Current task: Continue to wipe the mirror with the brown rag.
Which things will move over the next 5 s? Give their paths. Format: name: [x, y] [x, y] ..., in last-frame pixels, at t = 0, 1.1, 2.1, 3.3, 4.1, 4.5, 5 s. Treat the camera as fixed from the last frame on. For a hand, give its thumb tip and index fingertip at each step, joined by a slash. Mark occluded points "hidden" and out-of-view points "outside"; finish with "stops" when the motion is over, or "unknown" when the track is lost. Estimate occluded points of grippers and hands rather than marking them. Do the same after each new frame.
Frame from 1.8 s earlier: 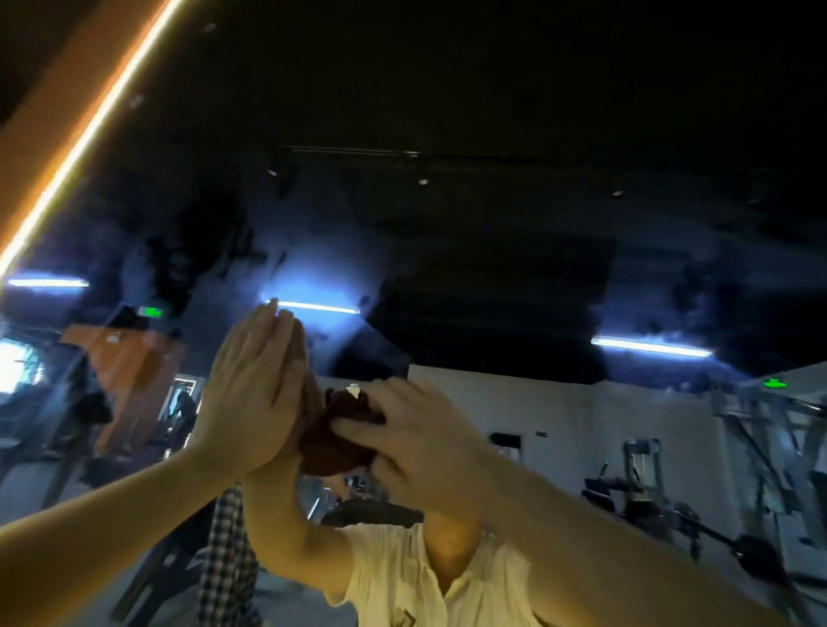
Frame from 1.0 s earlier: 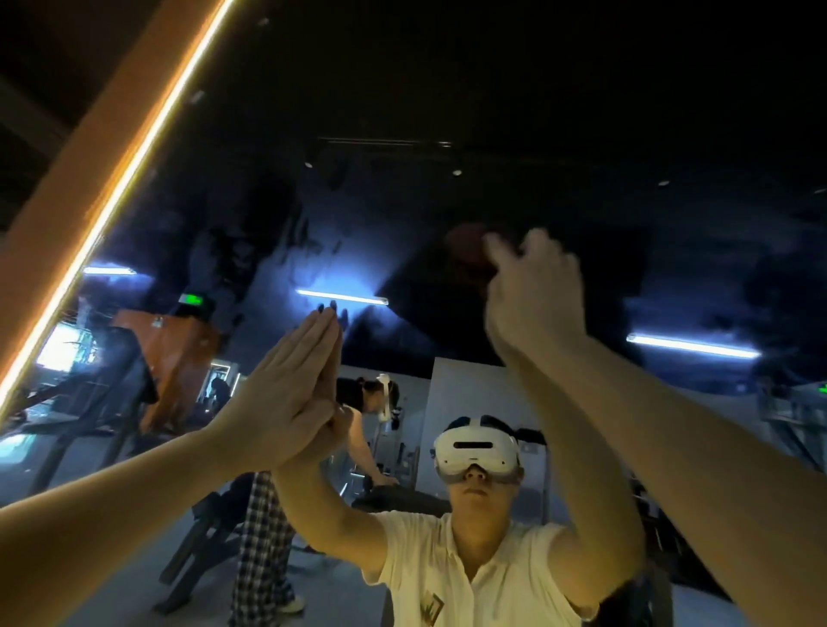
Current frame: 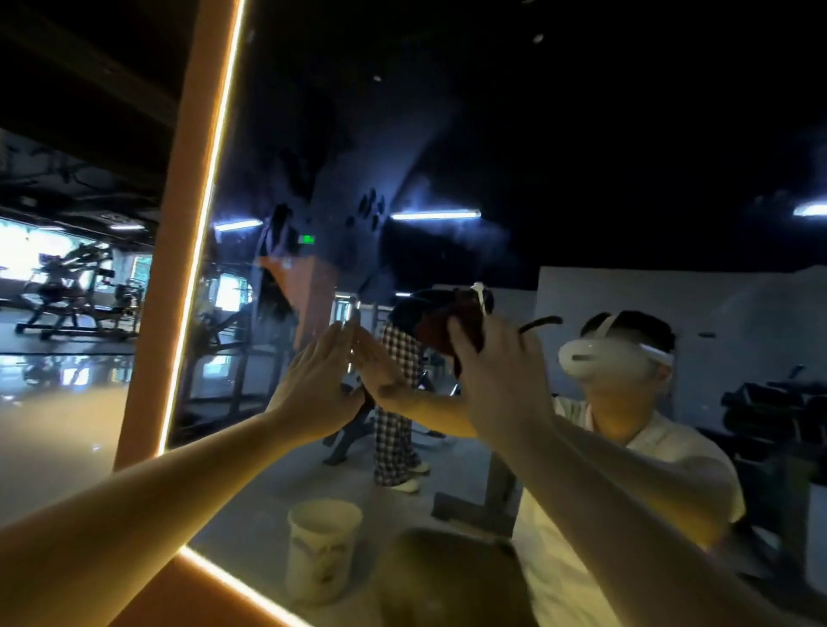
brown rag: [455, 330] [303, 401] [293, 349] [274, 326] [370, 175] [271, 260] [295, 219]
left hand: [359, 385]/[352, 318] [279, 401]/[273, 358] [230, 393]/[244, 356] [244, 300]/[242, 261] [256, 274]/[261, 245] [244, 270]/[250, 269] [252, 258]/[257, 246]
right hand: [468, 378]/[464, 322] [312, 440]/[306, 396] [293, 361]/[304, 348] [277, 338]/[274, 321] [370, 199]/[386, 162] [279, 291]/[276, 255] [299, 247]/[304, 208]

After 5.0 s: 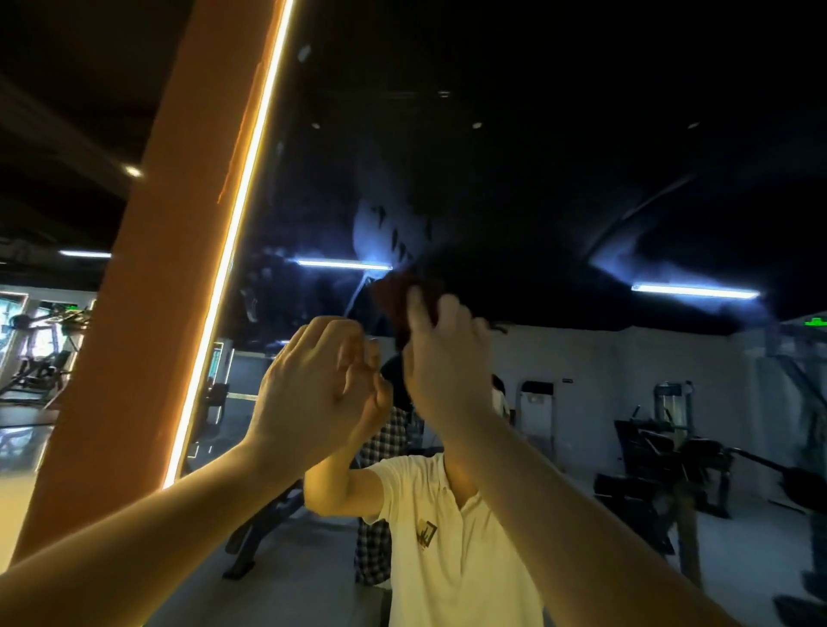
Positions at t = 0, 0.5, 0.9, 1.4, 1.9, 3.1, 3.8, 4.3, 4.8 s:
brown rag: [406, 300] [551, 302] [374, 220] [386, 240] [632, 266] [396, 144] [360, 101] [513, 94] [510, 65]
left hand: [363, 359]/[363, 339] [525, 360]/[540, 299] [371, 251]/[355, 223] [402, 285]/[406, 242] [656, 310]/[646, 252] [401, 148]/[381, 120] [372, 113]/[350, 91] [517, 112]/[513, 92] [536, 79]/[520, 63]
right hand: [410, 338]/[422, 287] [561, 349]/[573, 295] [550, 340]/[556, 297] [585, 352]/[599, 310] [711, 334]/[684, 306] [561, 114]/[540, 125] [527, 92]/[516, 75] [550, 43]/[530, 44] [551, 13]/[534, 18]

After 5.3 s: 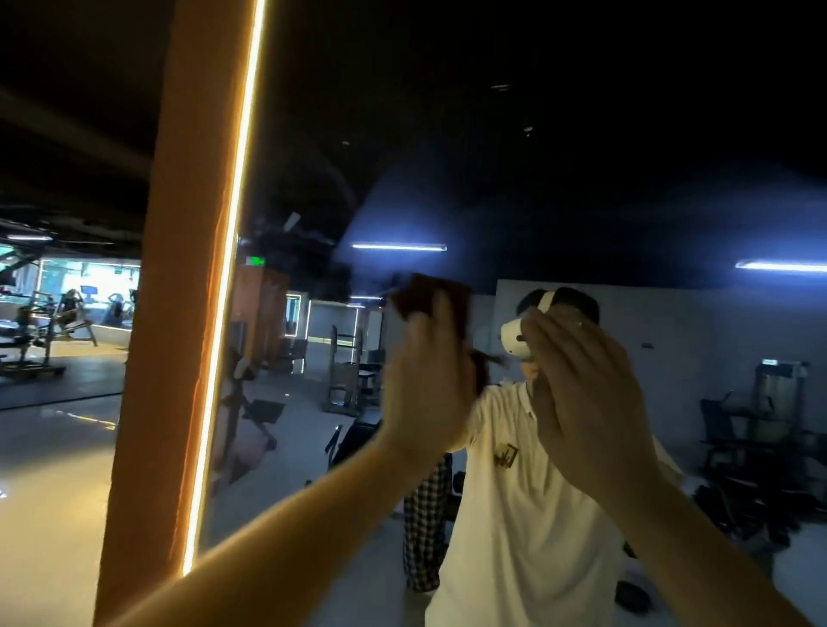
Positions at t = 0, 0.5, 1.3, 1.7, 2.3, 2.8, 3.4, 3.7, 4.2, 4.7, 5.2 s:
brown rag: [437, 310] [422, 196] [593, 264] [427, 146] [439, 183] [743, 326] [494, 328] [774, 435] [520, 413] [696, 530] [515, 552]
left hand: [461, 344]/[436, 298] [445, 218]/[414, 173] [606, 322]/[600, 253] [454, 171]/[425, 131] [440, 217]/[427, 167] [732, 389]/[741, 306] [518, 360]/[490, 313] [821, 499]/[790, 421] [556, 432]/[496, 389] [695, 584]/[700, 520] [540, 606]/[507, 538]
right hand: [542, 374]/[536, 323] [580, 326]/[586, 275] [669, 277]/[677, 227] [647, 317]/[651, 265] [698, 315]/[695, 270] outside/[806, 301] [793, 460]/[778, 397] outside outside outside outside

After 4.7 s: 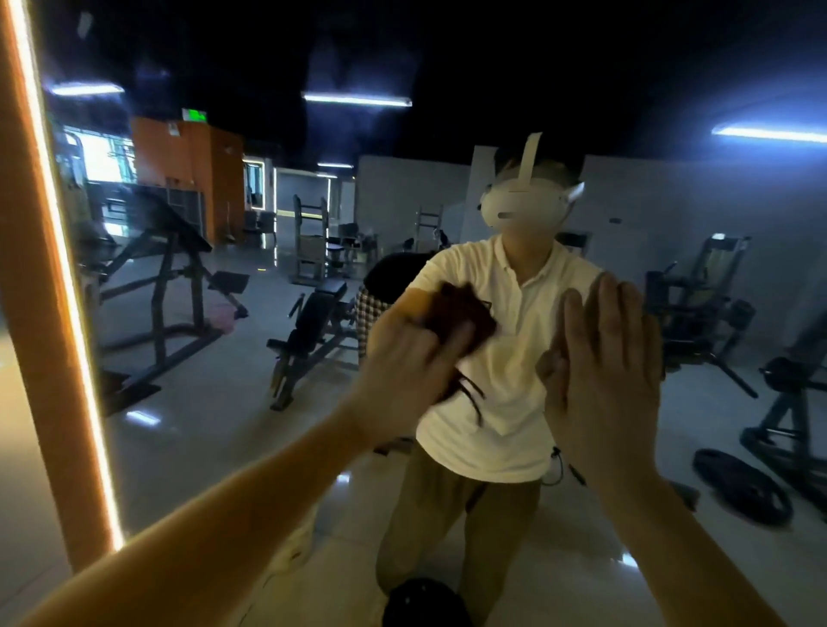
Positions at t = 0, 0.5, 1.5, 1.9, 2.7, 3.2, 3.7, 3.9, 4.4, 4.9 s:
brown rag: [455, 326] [329, 349] [354, 436] [653, 516] [661, 409] [469, 192] [552, 173] [468, 69] [556, 40] [715, 94]
left hand: [446, 362]/[458, 318] [344, 383]/[323, 340] [369, 450]/[351, 426] [663, 576]/[665, 534] [680, 454]/[673, 394] [500, 218]/[457, 164] [549, 230]/[548, 154] [492, 80]/[453, 33] [562, 84]/[550, 22] [689, 177]/[722, 80]
right hand: [567, 350]/[587, 290] [522, 402]/[530, 341] [655, 480]/[655, 412] [745, 533]/[714, 457] [793, 476]/[779, 389] [816, 300]/outside outside outside outside outside

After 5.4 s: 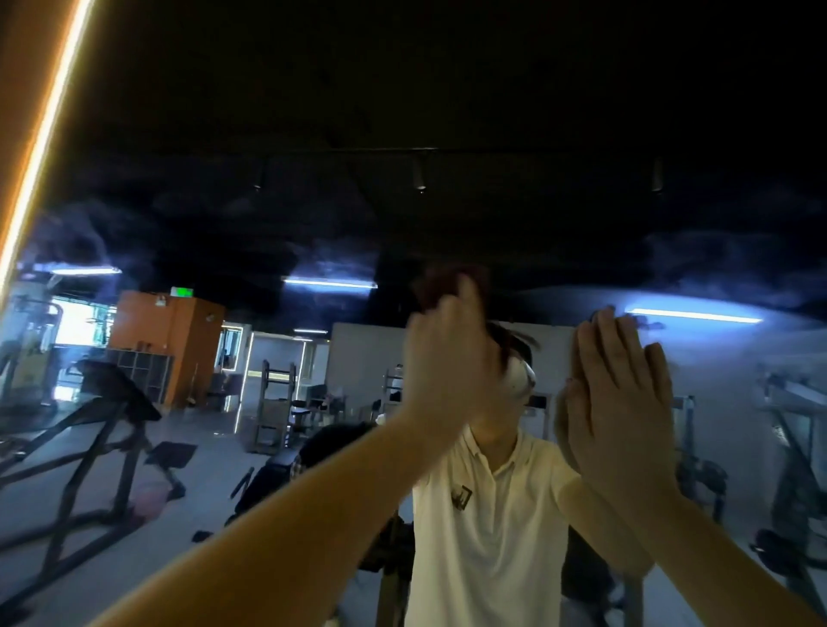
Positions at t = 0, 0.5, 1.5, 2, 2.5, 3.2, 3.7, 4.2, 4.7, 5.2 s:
brown rag: [455, 297] [384, 311] [464, 316] [761, 424] [507, 409] [388, 478] outside [380, 623] outside outside
left hand: [487, 330]/[460, 284] [385, 337]/[380, 294] [480, 348]/[458, 288] [717, 473]/[771, 417] [530, 448]/[499, 390] [425, 508]/[379, 450] outside outside/[365, 610] outside outside
right hand: [577, 379]/[593, 330] [693, 432]/[688, 370] [795, 425]/[804, 370] [783, 455]/[807, 387] [765, 493]/[767, 429] [802, 604]/[801, 533] outside/[800, 580] outside outside outside

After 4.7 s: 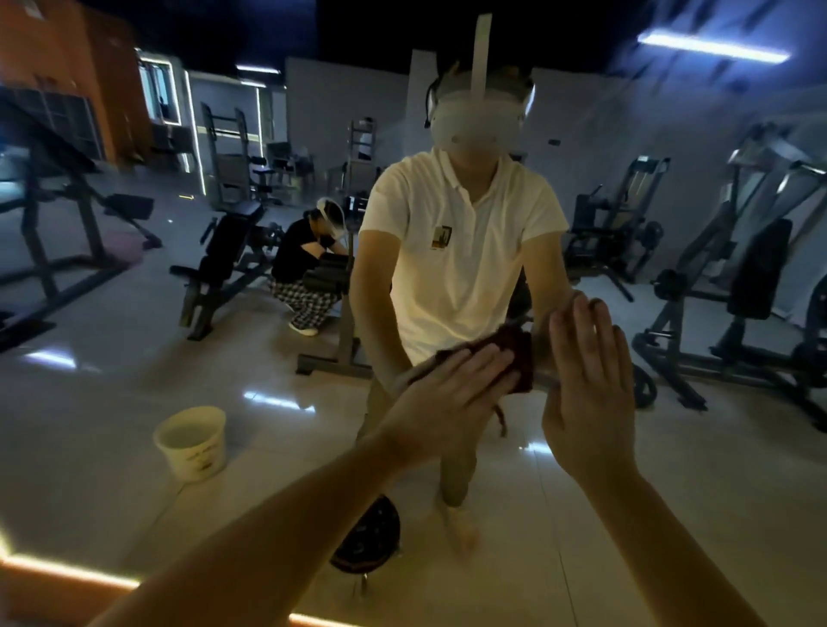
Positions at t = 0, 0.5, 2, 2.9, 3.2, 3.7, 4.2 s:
brown rag: [494, 362] [363, 387] [656, 373] [697, 102] [819, 97] outside outside
left hand: [475, 398]/[505, 365] [357, 422]/[371, 381] [597, 391]/[687, 374] [650, 171]/[730, 87] [771, 174]/outside outside outside
right hand: [565, 371]/[565, 311] [624, 421]/[637, 357] [805, 374]/outside [823, 254]/outside outside outside outside

